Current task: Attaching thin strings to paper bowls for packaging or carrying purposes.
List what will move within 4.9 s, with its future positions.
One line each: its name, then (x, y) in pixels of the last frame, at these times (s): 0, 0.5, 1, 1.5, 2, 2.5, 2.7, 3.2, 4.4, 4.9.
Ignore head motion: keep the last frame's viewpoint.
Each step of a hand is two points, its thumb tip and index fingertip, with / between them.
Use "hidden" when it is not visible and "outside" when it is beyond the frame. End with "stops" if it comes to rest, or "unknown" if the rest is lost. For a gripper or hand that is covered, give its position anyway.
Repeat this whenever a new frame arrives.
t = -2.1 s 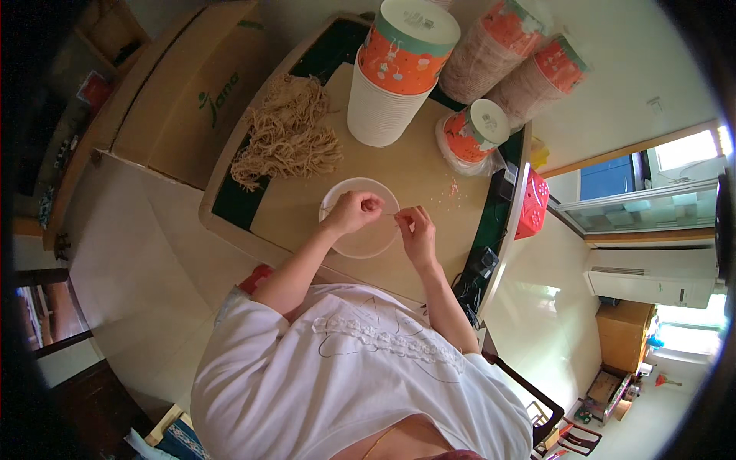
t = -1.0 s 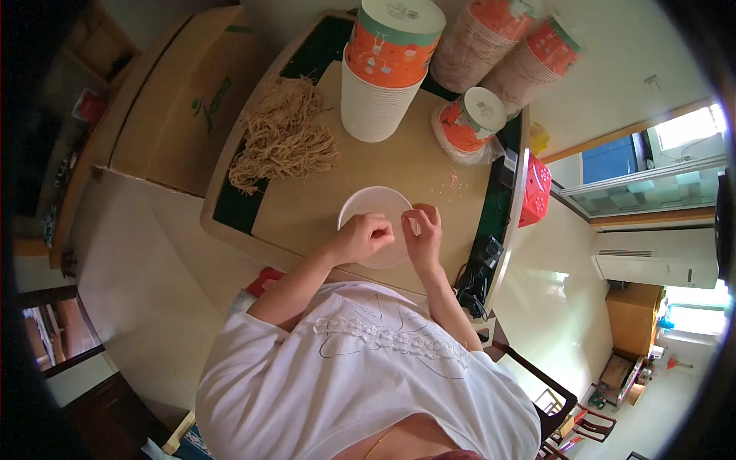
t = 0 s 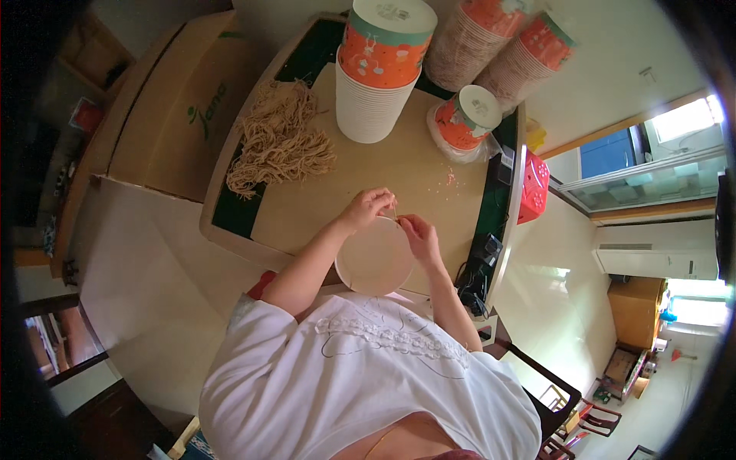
thin tan string: (394, 213) (394, 214) (393, 218) (388, 216) (389, 215) (390, 222) (388, 222) (388, 213) (393, 198) (394, 199)
left hand: (392, 199)/(393, 208) (387, 195)/(387, 206) (384, 194)/(392, 202) (393, 202)/(402, 206) (390, 199)/(399, 204) (396, 211)/(404, 216) (395, 209)/(402, 213) (383, 198)/(392, 193) (392, 207)/(402, 182) (388, 211)/(401, 186)

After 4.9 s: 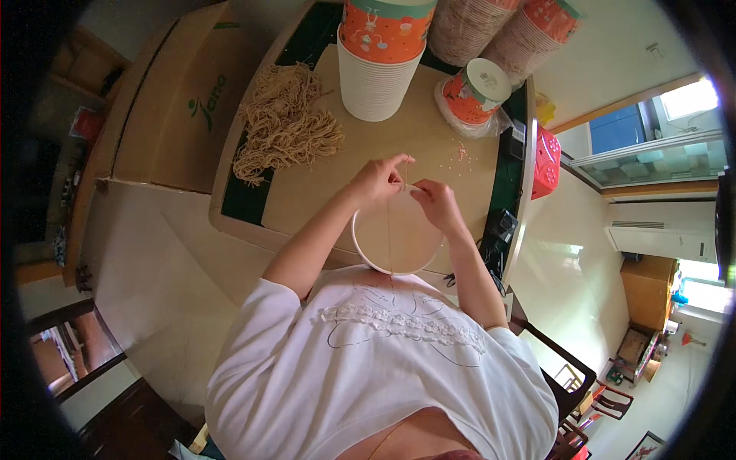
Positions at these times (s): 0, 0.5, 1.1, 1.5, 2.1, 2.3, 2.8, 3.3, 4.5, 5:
orange paper bucket: (397, 230) (403, 228) (441, 150) (449, 137) (513, 61) (509, 51) (492, 69) (477, 81) stops
thin tan string: (405, 176) (407, 173) (449, 151) (465, 148) (524, 126) (496, 100) hidden hidden hidden hidden
orange paper bucket: (386, 23) (386, 23) (386, 23) (386, 23) (386, 23) (386, 23) (386, 23) (386, 23) (388, 2) outside
left hand: (400, 188)/(412, 162) (403, 180)/(411, 157) (359, 164)/(376, 158) (362, 183)/(375, 179) (491, 122)/(497, 117) (488, 98)/(492, 95) (480, 121)/(485, 114) (475, 131)/(477, 127) (383, 100)/(388, 71) (381, 90)/(387, 68)
right hand: (415, 193)/(415, 188) (418, 189)/(418, 185) (483, 155)/(481, 136) (500, 152)/(502, 132) (547, 95)/(544, 90) (536, 72)/(537, 66) (514, 82)/(512, 78) (509, 90)/(509, 82) (406, 14)/(405, 4) outside

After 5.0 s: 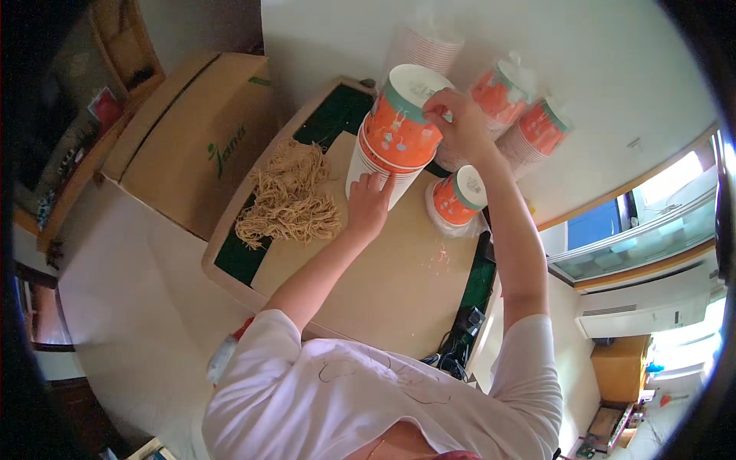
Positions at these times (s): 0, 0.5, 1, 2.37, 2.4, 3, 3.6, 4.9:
orange paper bucket: (408, 114) (541, 139) (398, 314) (428, 298) stops
orange paper bucket: hidden hidden hidden (423, 128) (424, 138) (406, 236) (385, 245) (385, 245)
nested orange paper buckets: (389, 159) (401, 122) (404, 117) (412, 69) (399, 71) (314, 276) (329, 298) (317, 285)
left hand: (384, 194)/(393, 175) (388, 174)/(389, 165) (389, 166)/(390, 160) (389, 117)/(389, 107) (374, 120)/(372, 110) (274, 270)/(276, 269) (290, 279)/(293, 278) (276, 214)/(273, 214)
right hand: (432, 117)/(430, 110) (586, 171)/(588, 166) (429, 304)/(422, 300) (442, 145)/(450, 124) (438, 157)/(453, 129) (450, 228)/(452, 223) (334, 273)/(337, 260) (324, 329)/(318, 321)

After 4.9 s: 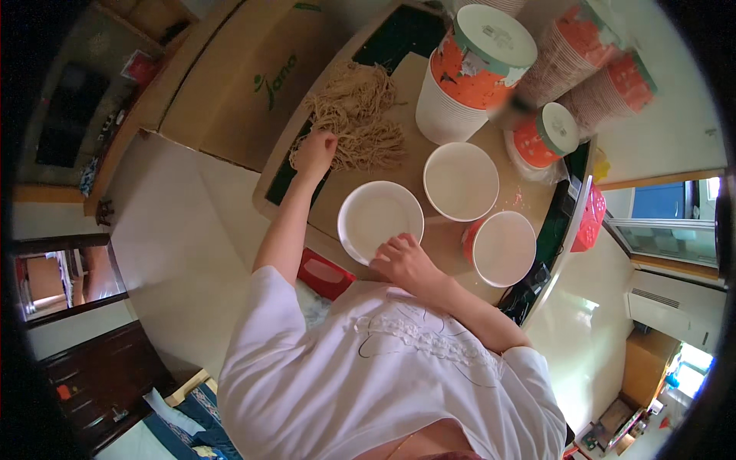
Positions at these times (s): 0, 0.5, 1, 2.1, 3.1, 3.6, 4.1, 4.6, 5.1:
orange paper bucket: (500, 247) (502, 247) (516, 262) (516, 262) (516, 262) (516, 262) (460, 268) (476, 280) (480, 290)
nested orange paper buckets: (381, 223) (378, 203) stops
thin tan string: hidden hidden (362, 78) hidden (495, 280) (493, 273) (499, 268) (504, 277) (505, 278)
left hand: (335, 142)/(332, 142) (320, 112)/(323, 115) (457, 140)/(459, 130) (495, 298)/(507, 295) (490, 282)/(497, 279) (491, 272)/(489, 272) (456, 272)/(450, 262) (438, 288)/(444, 273) (444, 263)/(447, 252)
right hand: (384, 273)/(378, 264) (464, 252)/(463, 246) (476, 218)/(457, 203) (490, 303)/(488, 294) (499, 290)/(502, 284) (499, 281)/(498, 279) (469, 275)/(468, 271) (465, 283)/(467, 274) (465, 286)/(467, 282)

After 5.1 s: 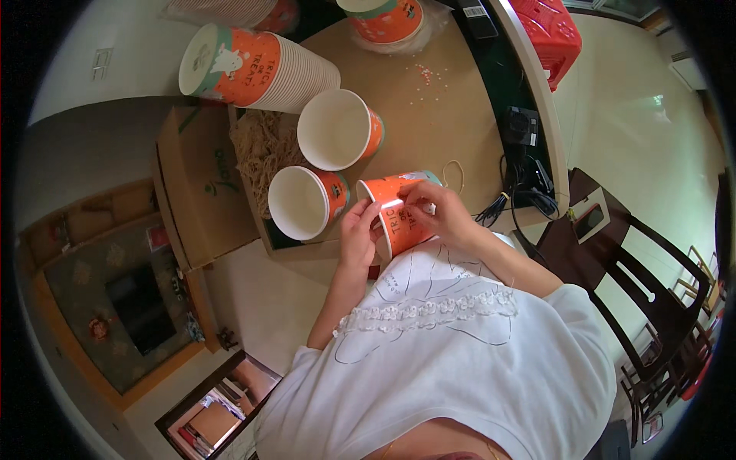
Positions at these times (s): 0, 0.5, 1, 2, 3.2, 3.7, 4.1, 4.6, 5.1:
orange paper bucket: (397, 214) (380, 219) (384, 210) (390, 199) (418, 183) (409, 205) (401, 202) (393, 198) (386, 195)
thin tan string: (455, 167) (453, 167) (454, 166) (453, 173) hidden (432, 178) (447, 171) stops
left hand: (377, 206)/(379, 192) (394, 218)/(394, 207) (390, 230)/(383, 198) (390, 225)/(390, 207) (405, 169)/(407, 162) (407, 188)/(407, 176) (416, 191)/(419, 182) (411, 191)/(415, 182) (417, 187)/(418, 188)
right hand: (412, 210)/(410, 205) (414, 213)/(410, 206) (403, 194)/(404, 189) (404, 204)/(408, 201) (426, 164)/(426, 157) (427, 179)/(424, 173) (429, 188)/(426, 180) (427, 188)/(423, 182) (432, 190)/(429, 180)

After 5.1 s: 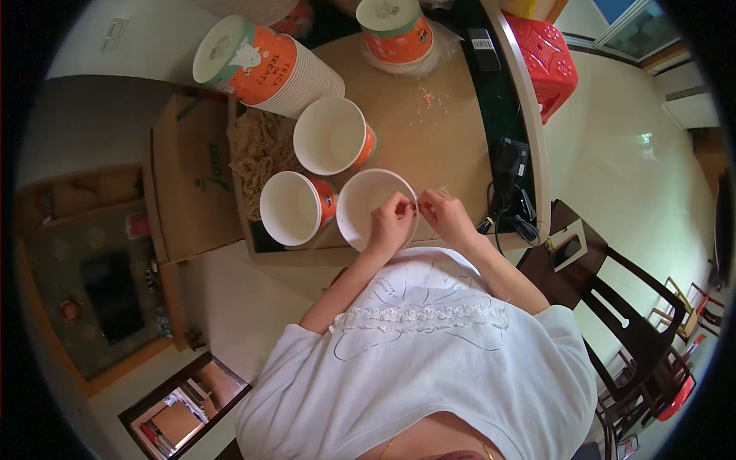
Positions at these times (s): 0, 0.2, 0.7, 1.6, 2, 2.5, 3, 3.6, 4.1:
thin tan string: (439, 191) (425, 205) (424, 223) (425, 217) (431, 203) (417, 222) (410, 205) (403, 206) (402, 196)
left hand: (408, 205)/(408, 206) (403, 203)/(403, 205) (399, 208)/(398, 202) (415, 210)/(421, 210) (415, 206)/(411, 199) (414, 203)/(419, 205) (410, 202)/(408, 205) (407, 216)/(408, 210) (414, 223)/(410, 222)
right hand: (422, 210)/(420, 199) (430, 214)/(430, 198) (407, 197)/(410, 194) (402, 185)/(401, 181) (420, 164)/(410, 159) (422, 257)/(421, 253) (412, 203)/(413, 199) (401, 196)/(401, 191) (395, 188)/(388, 177)

